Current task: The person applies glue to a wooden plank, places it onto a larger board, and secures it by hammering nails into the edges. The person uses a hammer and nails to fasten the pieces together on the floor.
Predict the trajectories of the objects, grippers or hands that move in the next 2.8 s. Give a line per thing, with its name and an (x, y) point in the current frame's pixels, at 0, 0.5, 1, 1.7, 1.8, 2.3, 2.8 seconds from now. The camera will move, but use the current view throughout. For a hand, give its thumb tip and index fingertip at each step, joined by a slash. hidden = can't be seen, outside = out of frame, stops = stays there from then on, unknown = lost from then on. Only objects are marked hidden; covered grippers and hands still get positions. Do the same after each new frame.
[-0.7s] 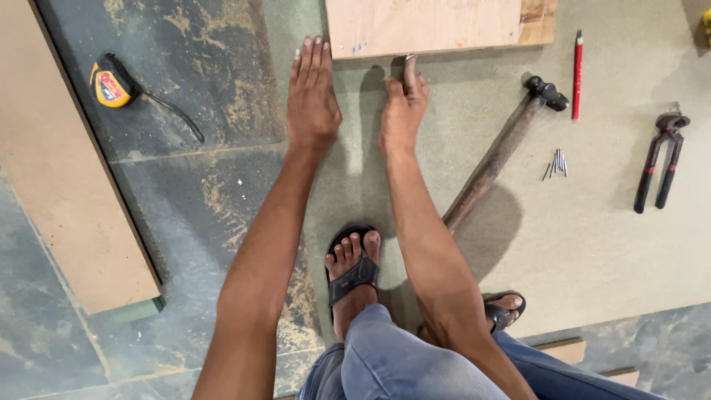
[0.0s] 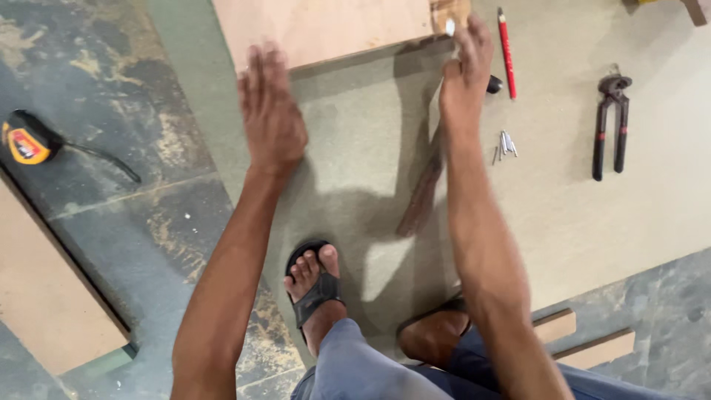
left hand: (284, 102)/(279, 60) (331, 92)/(347, 49) stops
right hand: (450, 67)/(449, 31) (464, 48)/(449, 1) (468, 40)/outside (476, 36)/outside (466, 40)/outside (475, 40)/(450, 3) (479, 45)/(447, 10)

